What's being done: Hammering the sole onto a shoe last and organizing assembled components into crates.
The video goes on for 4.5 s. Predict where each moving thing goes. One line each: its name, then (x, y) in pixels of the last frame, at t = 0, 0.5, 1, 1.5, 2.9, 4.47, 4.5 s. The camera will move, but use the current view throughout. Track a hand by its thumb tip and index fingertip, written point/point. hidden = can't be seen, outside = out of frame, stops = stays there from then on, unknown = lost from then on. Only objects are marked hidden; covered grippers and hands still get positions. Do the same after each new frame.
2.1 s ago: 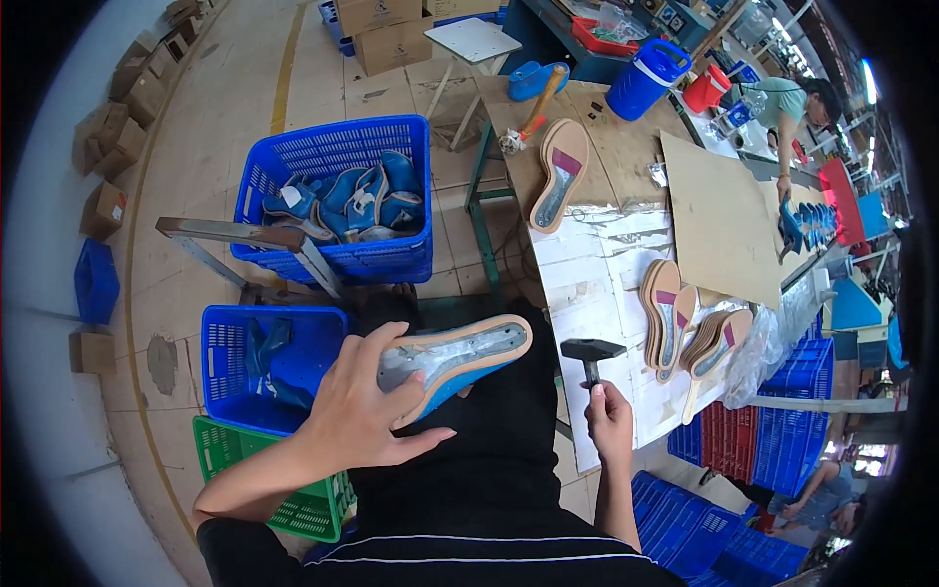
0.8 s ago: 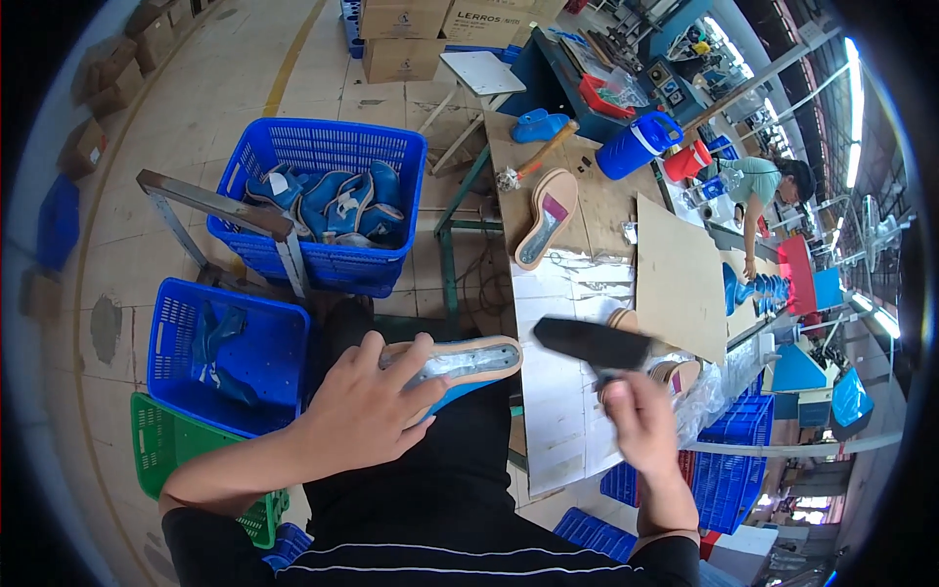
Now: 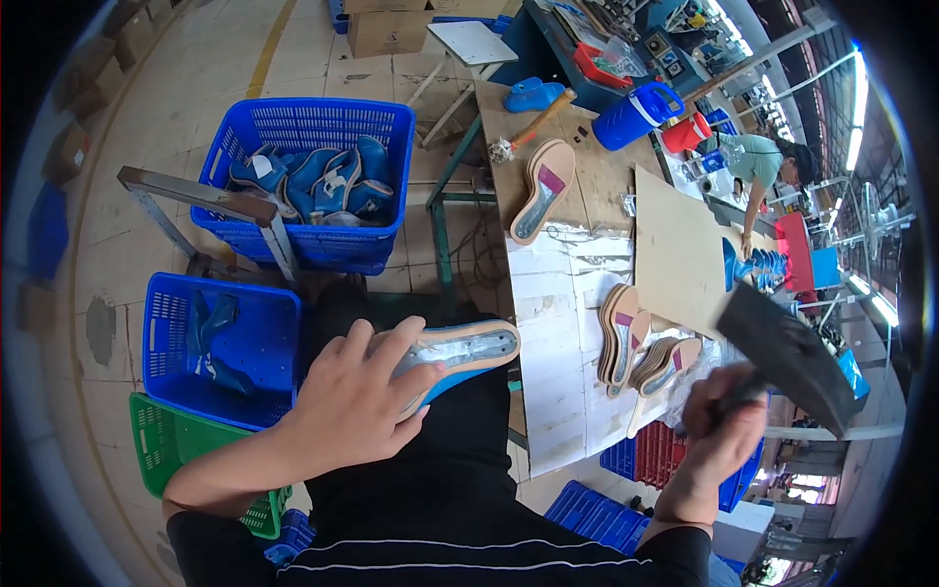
black hammer: (770, 367) (579, 340) (637, 384) (568, 353) (687, 301) (697, 347) (635, 335)
tan insole with metal shank: (445, 351) (447, 351) (452, 348) (438, 356) (469, 371) (468, 379) (472, 380)
left hand: (413, 412)/(432, 371) (414, 413)/(433, 370) (413, 409)/(425, 365) (408, 413)/(426, 353) (470, 462)/(488, 424) (468, 466)/(478, 414) (469, 466)/(479, 413)
right hand: (755, 407)/(715, 385) (588, 373)/(586, 373) (603, 404)/(601, 400) (561, 371)/(559, 381) (676, 342)/(650, 326) (655, 358)/(635, 349) (598, 358)/(600, 352)

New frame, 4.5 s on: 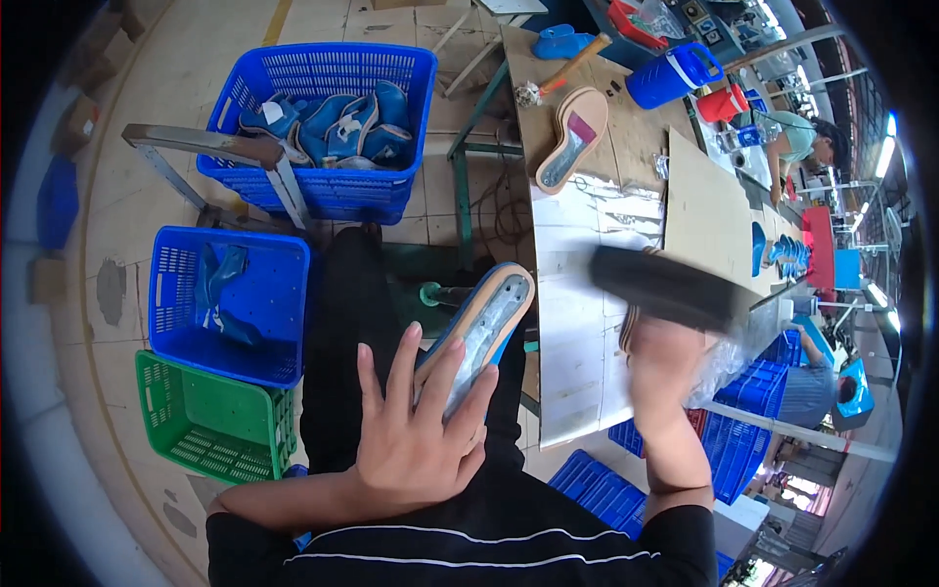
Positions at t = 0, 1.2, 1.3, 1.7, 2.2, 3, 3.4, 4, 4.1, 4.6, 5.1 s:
black hammer: (668, 295) (620, 343) (585, 323) (575, 311) (585, 320) stops
tan insole with metal shank: (478, 338) (471, 343) (467, 341) (465, 348) (459, 356) (311, 200) (327, 308) (342, 326) (347, 328) (365, 339) (389, 241)
blue shoe last: (464, 323) (489, 361) (487, 358) (488, 366) (488, 365) (376, 305) (371, 308) (373, 310) (377, 309) (391, 311) (420, 292)
left hand: (471, 436)/(485, 377) (477, 437)/(478, 374) (475, 435)/(476, 372) (448, 473)/(474, 424) (435, 428)/(465, 443) (339, 207)/(354, 174) (261, 220)/(299, 177) (268, 218)/(308, 171) (275, 217)/(316, 171) (318, 238)/(313, 189) (350, 293)/(342, 190)
right hand: (625, 320)/(626, 313) (593, 362)/(603, 335) (576, 341)/(578, 337) (572, 325)/(566, 326) (517, 323)/(516, 250) (399, 436)/(440, 301) (431, 360)/(379, 320) (420, 361)/(390, 331) (425, 358)/(389, 331) (441, 347)/(392, 321) (469, 354)/(435, 341)

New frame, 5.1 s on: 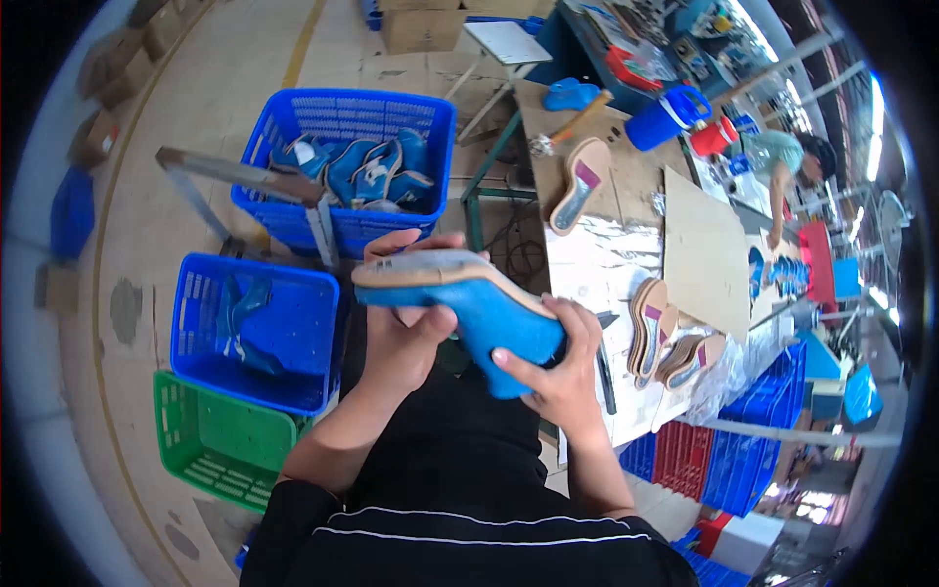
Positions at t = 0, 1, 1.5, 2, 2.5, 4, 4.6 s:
tan insole with metal shank: (458, 270) (465, 312) (466, 323) (461, 323) (472, 318) (474, 298) (482, 301)
blue shoe last: (481, 311) (465, 343) (475, 350) (480, 352) (515, 344) (513, 323) (523, 329)
left hand: (442, 304)/(423, 227) (401, 382)/(401, 272) (430, 392)/(425, 279) (430, 391)/(429, 277) (463, 383)/(454, 274) (477, 358)/(474, 301) (493, 350)/(478, 297)
right hand: (509, 368)/(490, 351) (498, 357)/(525, 301) (511, 353)/(540, 302) (511, 355)/(541, 306) (513, 351)/(546, 295) (510, 310)/(510, 265) (515, 314)/(514, 265)

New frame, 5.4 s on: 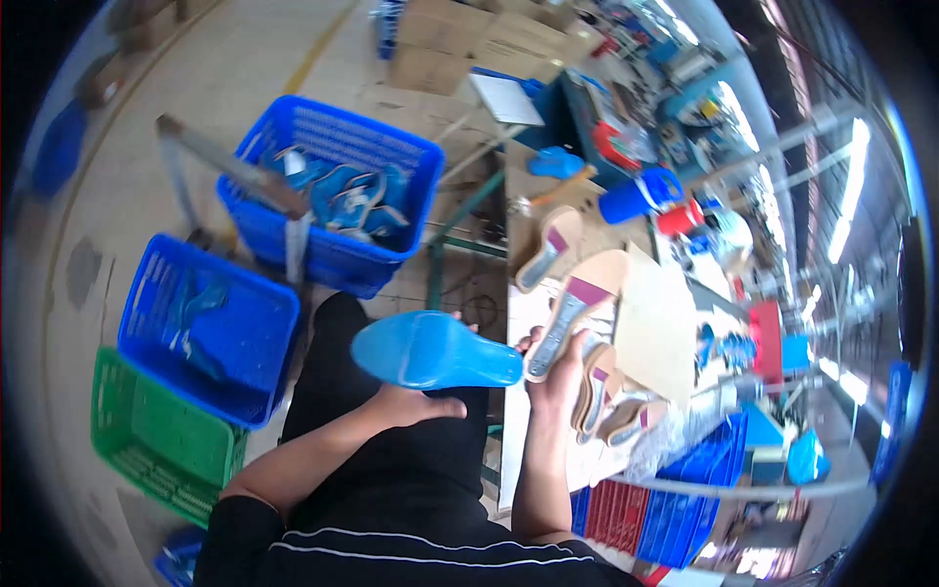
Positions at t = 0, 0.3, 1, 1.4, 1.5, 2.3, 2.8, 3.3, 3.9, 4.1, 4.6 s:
tan insole with metal shank: (575, 308) (584, 318) (509, 276) (514, 282) (506, 277) (592, 264) (556, 282) (504, 306) (565, 302) (602, 337) (612, 420)
blue shoe last: (434, 354) (435, 337) (243, 378) (238, 367) (230, 361) (271, 342) stops
blue shoe last with white tag: (182, 301) (182, 301) (182, 301) (182, 301) (182, 301) (182, 301) (195, 297) (203, 311) (216, 308) (323, 303) (432, 338)
left hand: (467, 415)/(458, 327) (451, 382)/(447, 295) (236, 360)/(241, 376) (251, 362)/(242, 377) (253, 369)/(249, 374) (218, 308)/(210, 305) (204, 288)/(199, 287) (223, 319)/(216, 315) (178, 289)/(182, 287) (218, 236)/(245, 232) (337, 254)/(370, 245)
right hand: (591, 331)/(553, 306) (609, 337)/(565, 307) (503, 313)/(481, 314) (507, 311)/(507, 305) (510, 309)/(513, 302) (541, 346)/(545, 363) (511, 347)/(519, 363) (494, 319)/(502, 329) (548, 345)/(523, 323) (581, 381)/(572, 343) (586, 452)/(583, 415)

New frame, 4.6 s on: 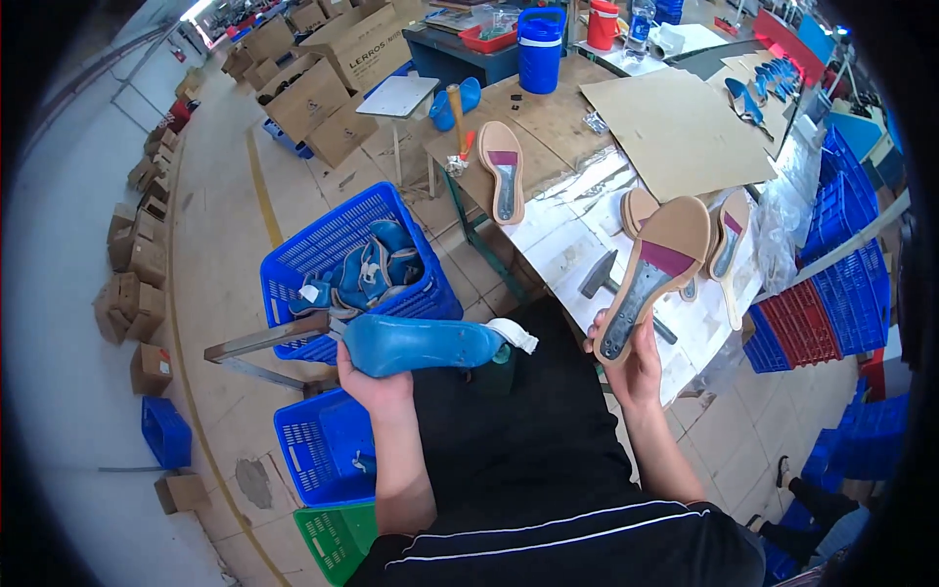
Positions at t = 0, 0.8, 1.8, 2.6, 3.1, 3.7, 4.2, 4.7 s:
tan insole with metal shank: (654, 273) (579, 216) (424, 348) (439, 341) (440, 342) (445, 348) stops
blue shoe last with white tag: (418, 345) (430, 337) (417, 370) (440, 350) (448, 334) (447, 330) (446, 337) (448, 339)
left hand: (339, 342)/(353, 317) (357, 355)/(363, 326) (378, 367)/(380, 343) (410, 405)/(417, 348) (409, 405)/(421, 350) (411, 414)/(427, 360) (418, 412)/(428, 361) (423, 417)/(430, 367)
right hand: (648, 327)/(627, 290) (595, 277)/(558, 242) (479, 348)/(454, 312) (508, 346)/(497, 298) (508, 346)/(494, 299) (535, 317)/(510, 288) (524, 325)/(507, 306) (527, 324)/(506, 309)

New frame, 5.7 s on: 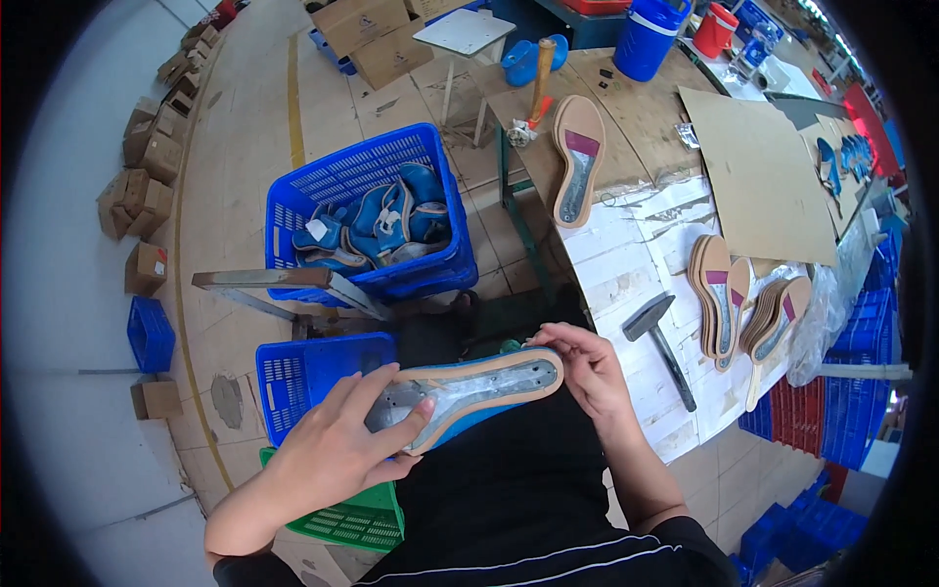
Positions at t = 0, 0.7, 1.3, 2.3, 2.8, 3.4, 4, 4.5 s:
black hammer: (660, 343) (660, 343) (660, 343) (654, 343) (635, 392) (690, 358) (692, 366) (649, 328)
tan insole with metal shank: (458, 395) (438, 396) (457, 411) (475, 391) (475, 389) (461, 395) (466, 393) (453, 418)
blue shoe last with white tag: (469, 421) (451, 431) (463, 451) (492, 418) (500, 414) (471, 411) (492, 415) (484, 431)
left hand: (409, 460)/(435, 412) (406, 458)/(433, 410) (478, 476)/(463, 419) (447, 452)/(482, 409) (454, 445)/(484, 406) (456, 434)/(478, 404) (460, 441)/(479, 405) (422, 465)/(408, 417)
right hand: (575, 363)/(538, 336) (452, 425)/(479, 354) (465, 437)/(473, 370) (655, 376)/(659, 385) (647, 438)/(669, 437) (697, 413)/(694, 411) (693, 396)/(669, 418) (660, 337)/(671, 324)

